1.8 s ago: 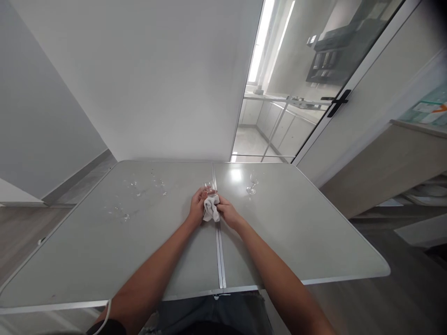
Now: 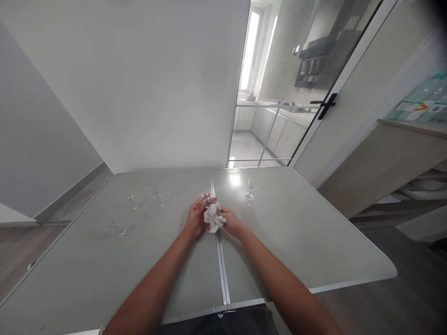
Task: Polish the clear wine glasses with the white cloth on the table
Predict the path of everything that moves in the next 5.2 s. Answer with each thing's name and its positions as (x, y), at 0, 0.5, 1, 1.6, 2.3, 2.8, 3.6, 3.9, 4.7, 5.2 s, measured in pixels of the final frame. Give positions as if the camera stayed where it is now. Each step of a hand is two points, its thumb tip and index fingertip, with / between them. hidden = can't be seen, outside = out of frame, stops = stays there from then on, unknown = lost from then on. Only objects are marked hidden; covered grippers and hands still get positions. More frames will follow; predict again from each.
white cloth: (214, 218) (217, 211) (218, 206) (221, 202) (218, 209) (217, 209) (276, 196) (270, 195) (252, 218) (227, 211)
clear wine glass: (207, 203) (205, 201) (199, 201) (198, 206) (192, 203) (203, 204) (279, 193) (273, 192) stops
left hand: (203, 203)/(209, 196) (203, 203)/(207, 195) (206, 203)/(196, 193) (211, 205)/(203, 205) (206, 202)/(199, 202) (209, 203)/(206, 201) (216, 208)/(218, 214) (215, 207)/(217, 214) (185, 199)/(187, 196) (171, 194)/(144, 193)
right hand: (212, 214)/(210, 216) (217, 204)/(213, 207) (218, 201)/(219, 198) (220, 203)/(218, 199) (217, 207)/(218, 205) (211, 210)/(212, 207) (276, 193)/(276, 196) (271, 193)/(271, 193) (257, 214)/(258, 214) (231, 192)/(226, 199)

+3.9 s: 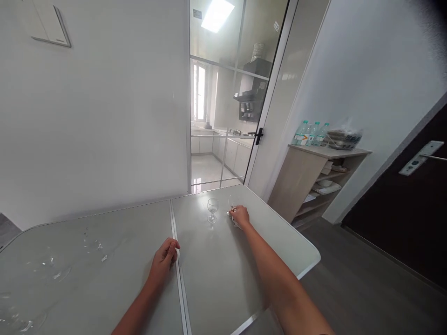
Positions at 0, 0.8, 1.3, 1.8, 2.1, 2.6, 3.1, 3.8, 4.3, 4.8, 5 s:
white cloth: (231, 214) (216, 243) (189, 243) (188, 232) (186, 234) (178, 249) (180, 246) stops
clear wine glass: (95, 247) (95, 247) (97, 257) (120, 238) (175, 240) (175, 252) (177, 247) stops
left hand: (176, 243)/(179, 250) (137, 242)/(141, 238) (119, 240)/(76, 249) (133, 236)/(117, 231) (177, 249)/(172, 233) (176, 260)/(178, 241) (178, 255)/(175, 238) (174, 249)/(172, 237) (177, 252)/(175, 239) stops
right hand: (232, 213)/(232, 213) (219, 238)/(221, 237) (191, 222)/(188, 230) (194, 223)/(196, 228) (193, 227)/(199, 234) (181, 248)/(181, 224) (187, 234)/(183, 221) (181, 238)/(177, 232) (179, 248)/(174, 236) (185, 239)/(175, 235) (185, 233)/(178, 230)

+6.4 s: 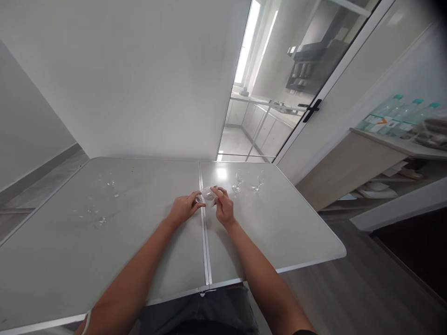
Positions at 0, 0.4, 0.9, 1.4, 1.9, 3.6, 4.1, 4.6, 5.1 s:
white cloth: (210, 196) (225, 185) (208, 194) (215, 199) (212, 196) (203, 198) (196, 204) (202, 200) (198, 198)
clear wine glass: (205, 197) (203, 190) (200, 190) (208, 198) (210, 195) (192, 193) stops
left hand: (203, 203)/(199, 194) (197, 197)/(199, 188) (199, 196)/(200, 205) (208, 209)/(202, 218) (205, 207)/(200, 212) (202, 199)/(194, 185) (191, 190)/(190, 182) (196, 195)/(192, 182) (192, 191)/(188, 181)
right hand: (217, 198)/(210, 189) (236, 185)/(233, 185) (219, 193)/(217, 186) (216, 200)/(209, 195) (206, 199)/(212, 190) (205, 202)/(202, 195) (203, 199)/(201, 200) (206, 200)/(206, 188) (199, 202)/(200, 189)

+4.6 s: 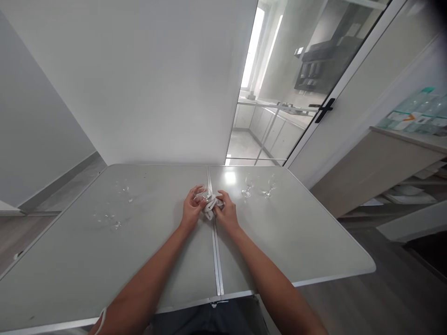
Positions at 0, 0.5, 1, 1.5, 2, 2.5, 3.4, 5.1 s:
white cloth: (212, 205) (208, 202) (209, 209) (209, 205) (220, 208) (225, 199) (217, 201) (212, 204)
clear wine glass: (203, 197) (201, 195) (203, 197) (201, 198) (207, 199) (205, 199) (203, 206) (193, 198)
left hand: (206, 200)/(201, 187) (201, 196)/(197, 185) (204, 197)/(203, 189) (204, 196)/(200, 188) (204, 201)/(207, 190) (203, 197)/(200, 188) (216, 208)/(213, 203) (204, 195)/(199, 196)
right hand: (216, 205)/(215, 192) (209, 207)/(210, 194) (209, 210)/(209, 207) (208, 209)/(207, 205) (218, 201)/(212, 209) (231, 192)/(224, 194) (222, 194)/(213, 197) (216, 200)/(216, 200)

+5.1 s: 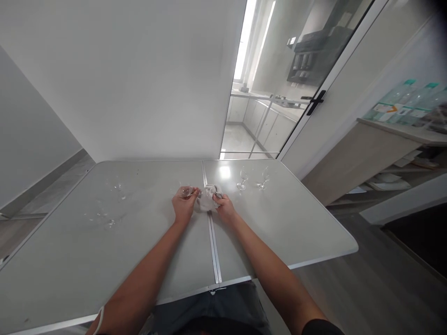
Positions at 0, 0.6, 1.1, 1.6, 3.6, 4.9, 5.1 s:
white cloth: (208, 198) (212, 199) (215, 202) (246, 197) (188, 187) (206, 192) (204, 194)
clear wine glass: (188, 193) (197, 191) (213, 189) (242, 190) (246, 195) stops
clear wine glass: (105, 219) (105, 219) (105, 219) (105, 219) (181, 183) (197, 191) (195, 192)
left hand: (199, 190)/(195, 190) (204, 193)/(201, 190) (212, 199)/(212, 195) (207, 195)/(208, 199) (186, 188)/(188, 181) (195, 189)/(197, 187) (194, 188)/(196, 190)
right hand: (212, 194)/(212, 195) (209, 202)/(206, 198) (208, 202)/(207, 200) (238, 196)/(240, 200) (186, 179)/(184, 181) (211, 186)/(210, 178) (209, 189)/(209, 178)

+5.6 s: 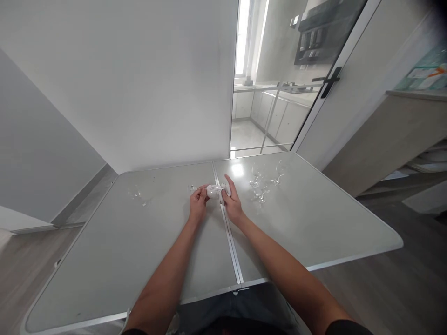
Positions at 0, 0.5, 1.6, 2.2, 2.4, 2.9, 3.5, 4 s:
white cloth: (216, 192) (208, 199) (215, 193) (221, 188) (227, 186) (231, 183) (223, 188) (214, 191)
clear wine glass: (210, 191) (205, 196) (209, 192) (215, 190) (219, 189) (226, 190) (221, 191) (214, 195)
left hand: (205, 189)/(209, 188) (201, 188)/(204, 196) (204, 189)/(208, 187) (210, 192)/(212, 185) (215, 196)/(214, 186) (224, 205)/(226, 207) (219, 199)/(217, 208) (224, 204)/(222, 210)
right hand: (222, 191)/(224, 177) (213, 204)/(207, 190) (220, 193)/(218, 181) (224, 189)/(228, 176) (225, 188)/(231, 177) (238, 180)/(240, 169) (233, 181)/(227, 184) (215, 205)/(207, 200)

